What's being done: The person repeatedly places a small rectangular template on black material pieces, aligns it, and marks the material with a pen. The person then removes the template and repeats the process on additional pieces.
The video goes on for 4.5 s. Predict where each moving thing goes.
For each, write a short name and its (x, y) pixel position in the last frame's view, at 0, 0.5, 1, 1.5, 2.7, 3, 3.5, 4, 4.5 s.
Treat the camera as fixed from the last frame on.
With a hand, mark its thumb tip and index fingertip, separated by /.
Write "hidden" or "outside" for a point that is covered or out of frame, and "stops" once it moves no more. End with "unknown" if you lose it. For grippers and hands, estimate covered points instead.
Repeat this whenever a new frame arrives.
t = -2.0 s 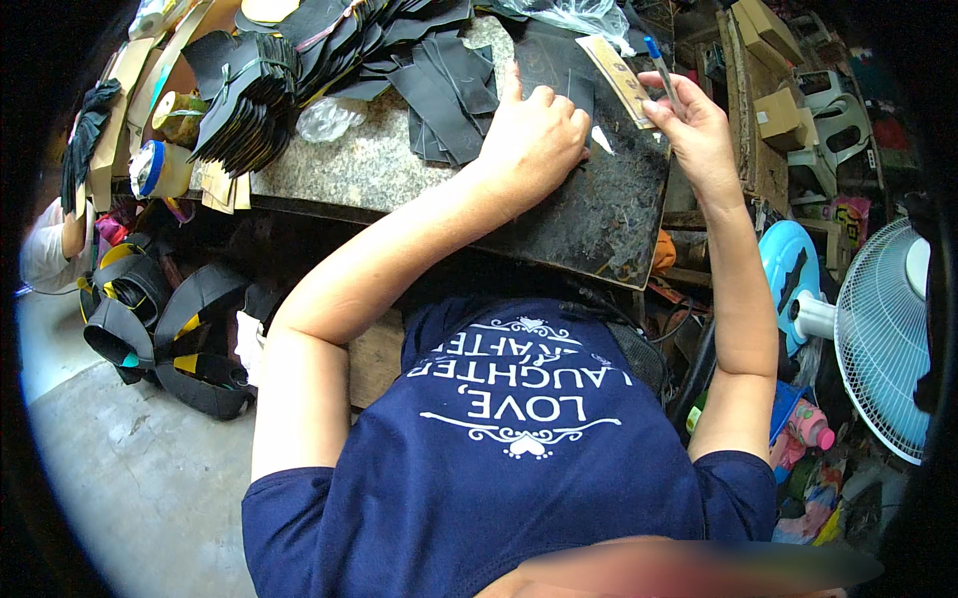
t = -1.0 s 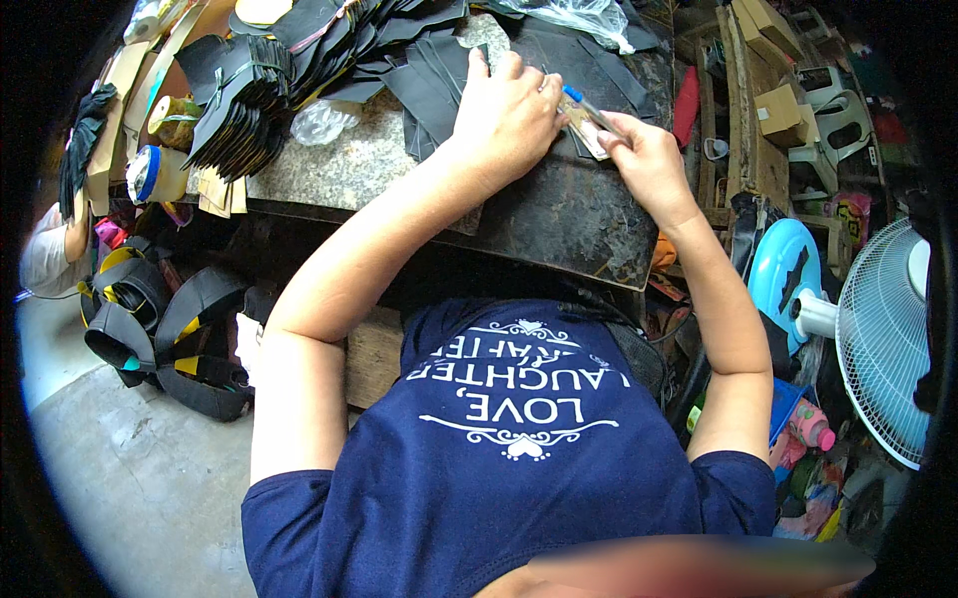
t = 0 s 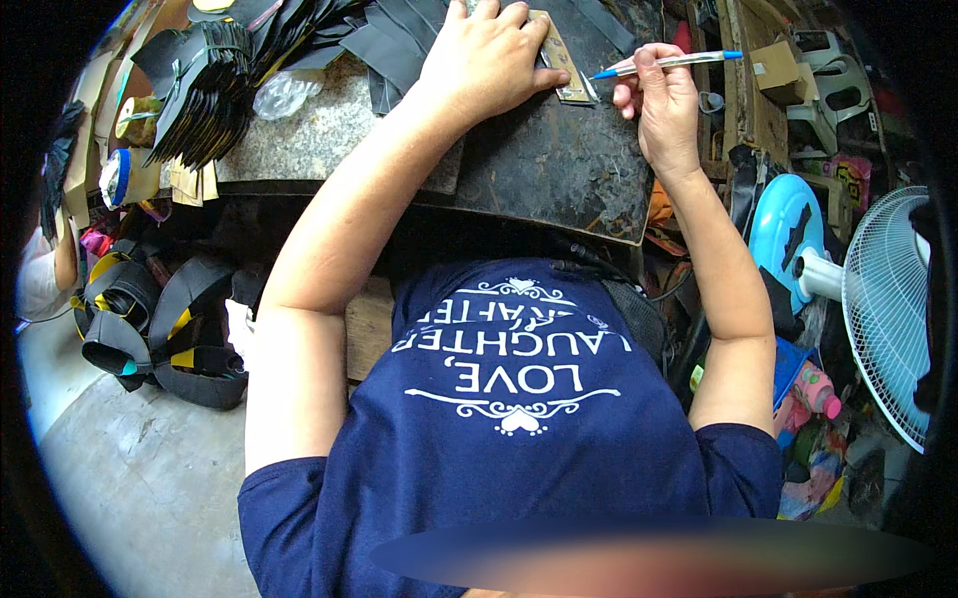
tan rectangular cardboard template: (561, 64) (566, 68) (565, 69) (565, 68) (557, 51) (563, 66) (592, 45) (613, 44) (665, 32)
pen with blue ends: (668, 63) (666, 62) (630, 55) (633, 64) (609, 84) (638, 51) (608, 52) (636, 49) (690, 44)
black material strip: (548, 90) (548, 90) (548, 90) (548, 90) (548, 90) (548, 90) (564, 59) (587, 48) outside
left hand: (556, 75)/(535, 24) (561, 77)/(534, 23) (557, 72)/(533, 23) (548, 69)/(533, 24) (554, 69)/(533, 23) (556, 71)/(536, 24) (549, 48)/outside (569, 50)/(571, 18) (539, 13)/outside
right hand: (644, 49)/(632, 53) (637, 54)/(623, 58) (587, 64)/(587, 63) (597, 73)/(588, 68) (559, 96)/(558, 79) (603, 56)/(588, 62) (606, 73)/(620, 63) (624, 70)/(636, 67) (658, 56)/(655, 56)

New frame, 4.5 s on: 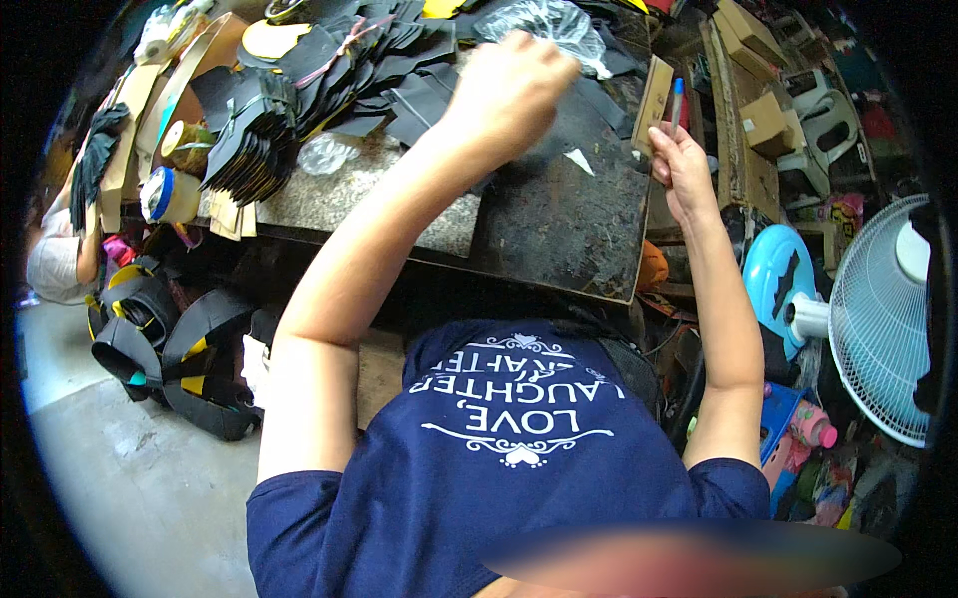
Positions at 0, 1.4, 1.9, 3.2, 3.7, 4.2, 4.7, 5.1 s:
tan rectangular cardboard template: (653, 105) (585, 119) (533, 121) (546, 141) (546, 141) (541, 135) stops
pen with blue ends: (675, 114) (606, 109) (542, 117) (617, 138) (624, 119) (604, 144) (630, 114) (636, 119)
black material strip: (599, 102) (543, 121) (543, 150) (541, 159) stops
left hand: (543, 95)/(562, 67) (521, 132)/(514, 102) (525, 131)/(508, 112) (540, 148)/(514, 104) (538, 147)/(515, 104) (537, 147)/(514, 102) (541, 143)/(515, 102) (538, 133)/(513, 96)
right hand: (647, 128)/(645, 129) (597, 137)/(596, 103) (552, 137)/(547, 118) (569, 150)/(571, 144) (572, 135)/(568, 131) (561, 149)/(559, 145) (601, 113)/(591, 118) (616, 114)/(602, 117)

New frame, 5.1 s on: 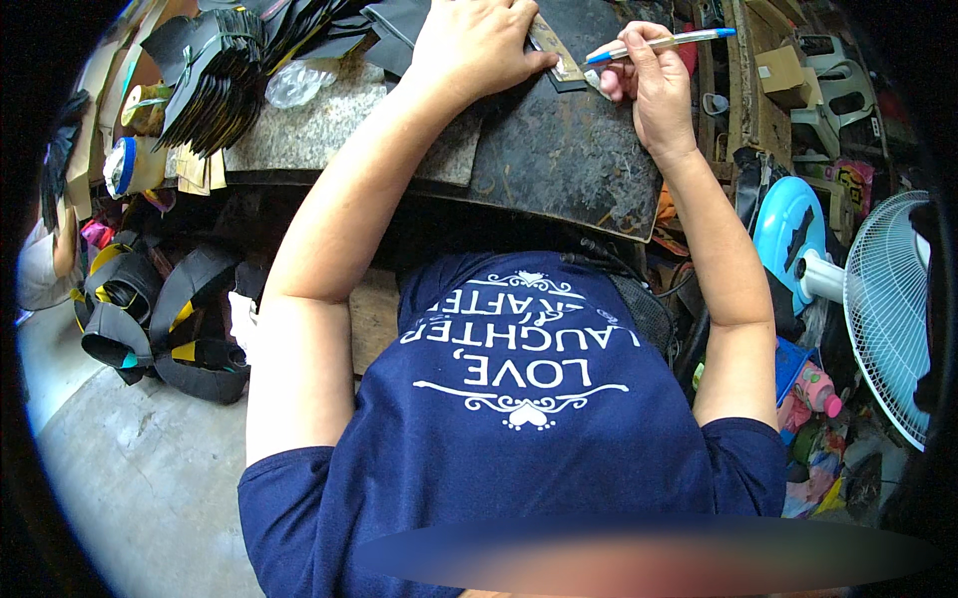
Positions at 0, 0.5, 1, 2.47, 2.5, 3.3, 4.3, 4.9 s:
tan rectangular cardboard template: (555, 51) (563, 28) (586, 14) (569, 38) stops
pen with blue ends: (659, 45) (572, 24) (604, 38) outside outside outside outside outside
black material strip: (558, 79) (559, 61) (541, 13) (477, 5) (480, 5) (478, 3) (471, 3) outside
loose pile of black material strips: (394, 33) (394, 33) (394, 33) (461, 48) (462, 48) (463, 50) (461, 53) (474, 47)
left hand: (546, 52)/(515, 13) (526, 14)/outside (567, 95)/(565, 80) (497, 76)/(486, 35) (496, 75)/(486, 36) (497, 78)/(487, 37) (501, 80)/(490, 37) (511, 73)/(500, 29)
right hand: (637, 37)/(619, 40) (577, 43)/(591, 35) (596, 50)/(612, 28) outside (570, 1)/outside outside outside (514, 8)/(517, 2)

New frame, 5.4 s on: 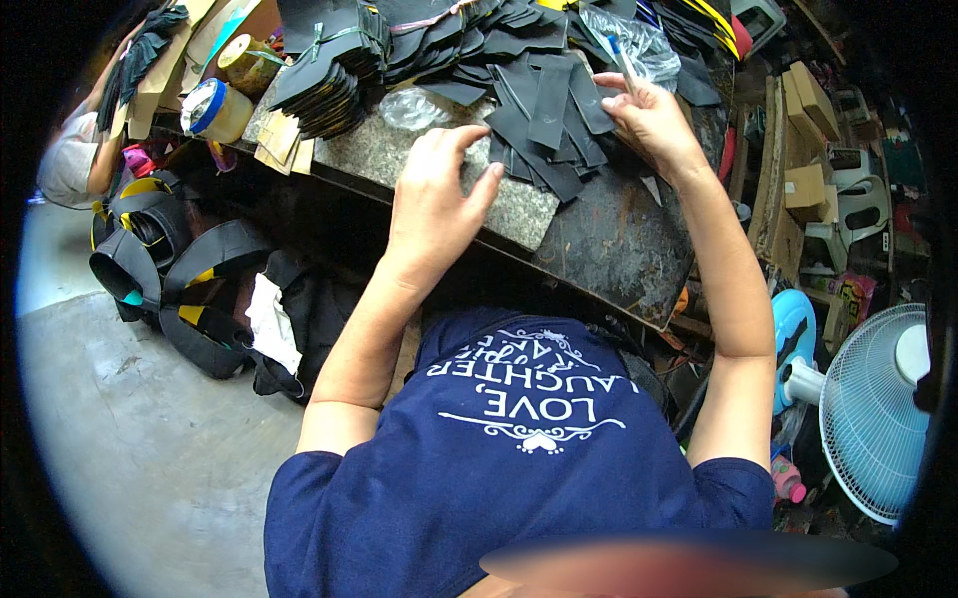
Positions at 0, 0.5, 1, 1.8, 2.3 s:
tan rectangular cardboard template: (645, 147) (645, 147) (645, 147) (645, 147) (687, 120)
pen with blue ends: (624, 66) (645, 77) (574, 107) (660, 63) (688, 113)
loose pile of black material strips: (548, 123) (544, 123) (560, 143) (582, 128) (613, 135)
left hand: (493, 168)/(481, 130) (515, 159)/(482, 111) (571, 119)/(526, 62) (582, 137)/(586, 74) (620, 142)/(633, 87)
right hand: (596, 99)/(587, 79) (603, 93)/(588, 63) (571, 126)/(582, 96) (668, 80)/(665, 63) (684, 136)/(695, 124)

